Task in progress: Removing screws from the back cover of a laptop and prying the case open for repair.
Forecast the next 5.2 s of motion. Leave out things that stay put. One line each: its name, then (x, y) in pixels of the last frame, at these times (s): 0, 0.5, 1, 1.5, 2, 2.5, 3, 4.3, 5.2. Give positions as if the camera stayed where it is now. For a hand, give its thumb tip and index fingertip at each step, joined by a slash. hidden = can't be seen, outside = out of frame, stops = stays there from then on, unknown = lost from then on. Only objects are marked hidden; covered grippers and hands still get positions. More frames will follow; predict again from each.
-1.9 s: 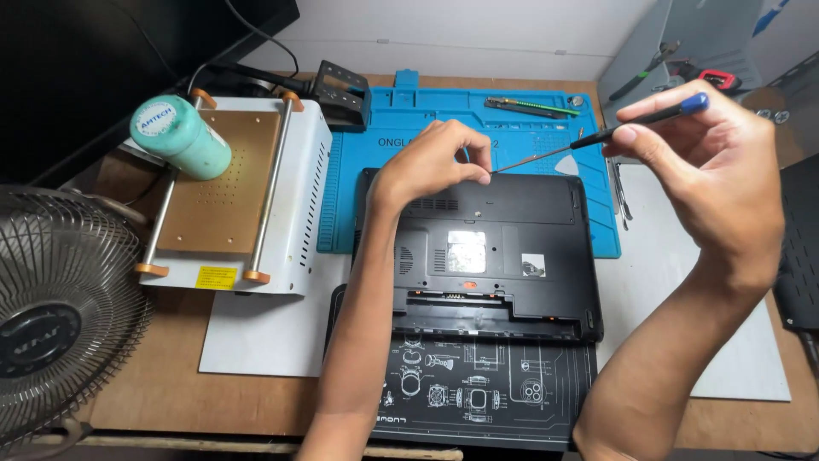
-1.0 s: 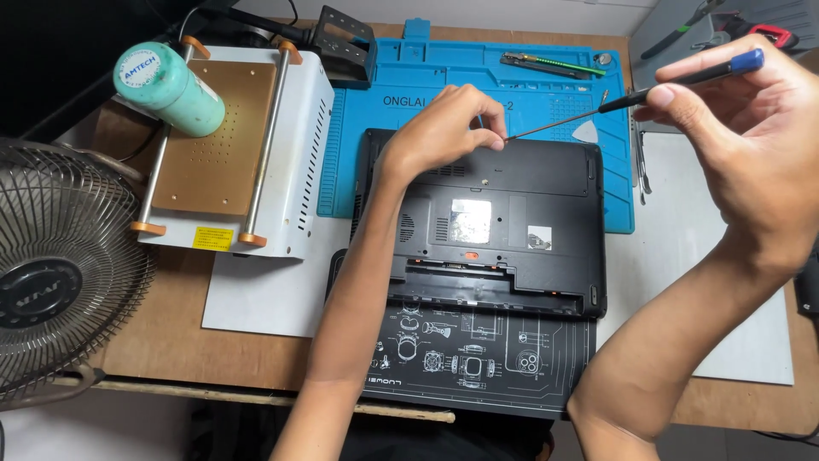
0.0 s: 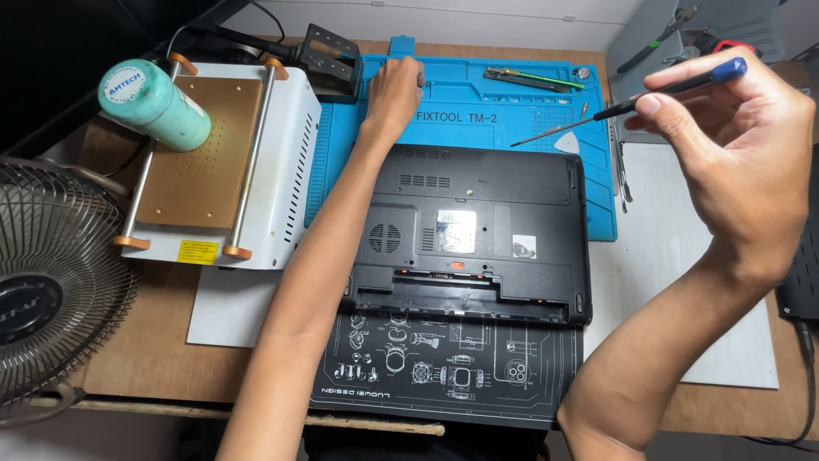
black precision screwdriver with blue cap: (624, 108) (634, 115) (660, 116) (647, 106) (638, 102) (631, 100) stops
left hand: (420, 90)/(419, 84) (431, 120)/(429, 105) (463, 176)/(458, 151) (475, 175)/(474, 148) (429, 130)/(427, 145) (381, 111)/(394, 125) (369, 102)/(386, 118) (373, 104)/(387, 119) (382, 109)/(389, 123)
right hand: (637, 92)/(651, 83) (649, 95)/(667, 87) (667, 97)/(670, 88) (661, 91)/(664, 81) (639, 84)/(669, 80) (642, 79)/(707, 36) (649, 63)/(689, 54) (652, 58)/(700, 55) (658, 60)/(696, 49)

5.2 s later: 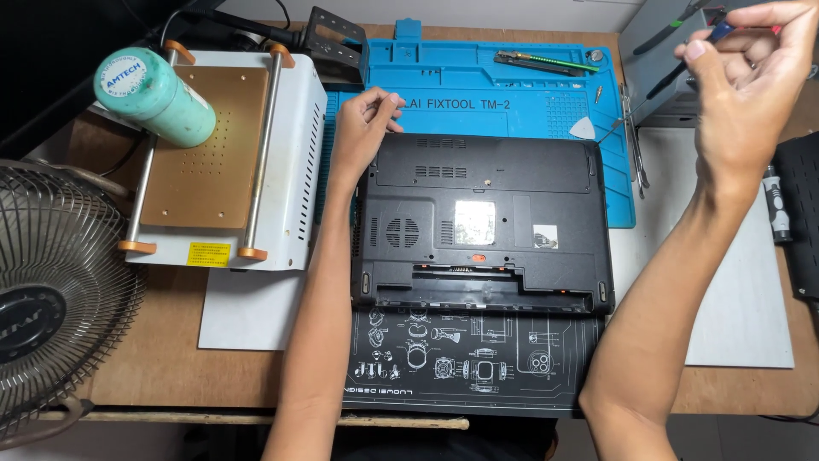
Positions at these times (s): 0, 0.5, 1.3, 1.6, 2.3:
black precision screwdriver with blue cap: (663, 85) (665, 83) (661, 80) (666, 71) (630, 66)
left hand: (397, 95)/(403, 111) (397, 96)/(405, 108) (406, 100)/(408, 112) (432, 111)/(435, 115) (466, 108)/(475, 103)
right hand: (698, 38)/(743, 25) (690, 31)/(743, 23) (691, 45)/outside (726, 30)/outside (684, 24)/outside

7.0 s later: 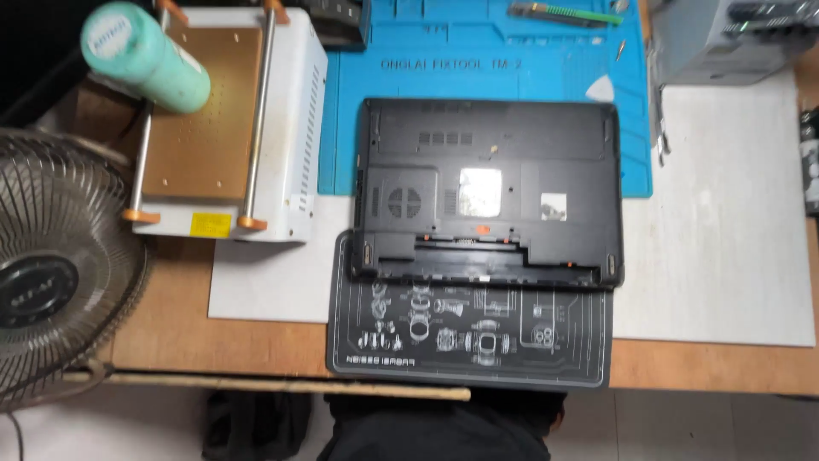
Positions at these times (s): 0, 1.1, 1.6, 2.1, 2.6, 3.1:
black precision screwdriver with blue cap: hidden (797, 205) (700, 59) (570, 19) (483, 65) (610, 157)
left hand: (352, 50)/(355, 47) (370, 77)/(395, 93) (453, 111)/(452, 108) (377, 78)/(391, 81) (385, 86)/(395, 90) (405, 102)/(403, 96)

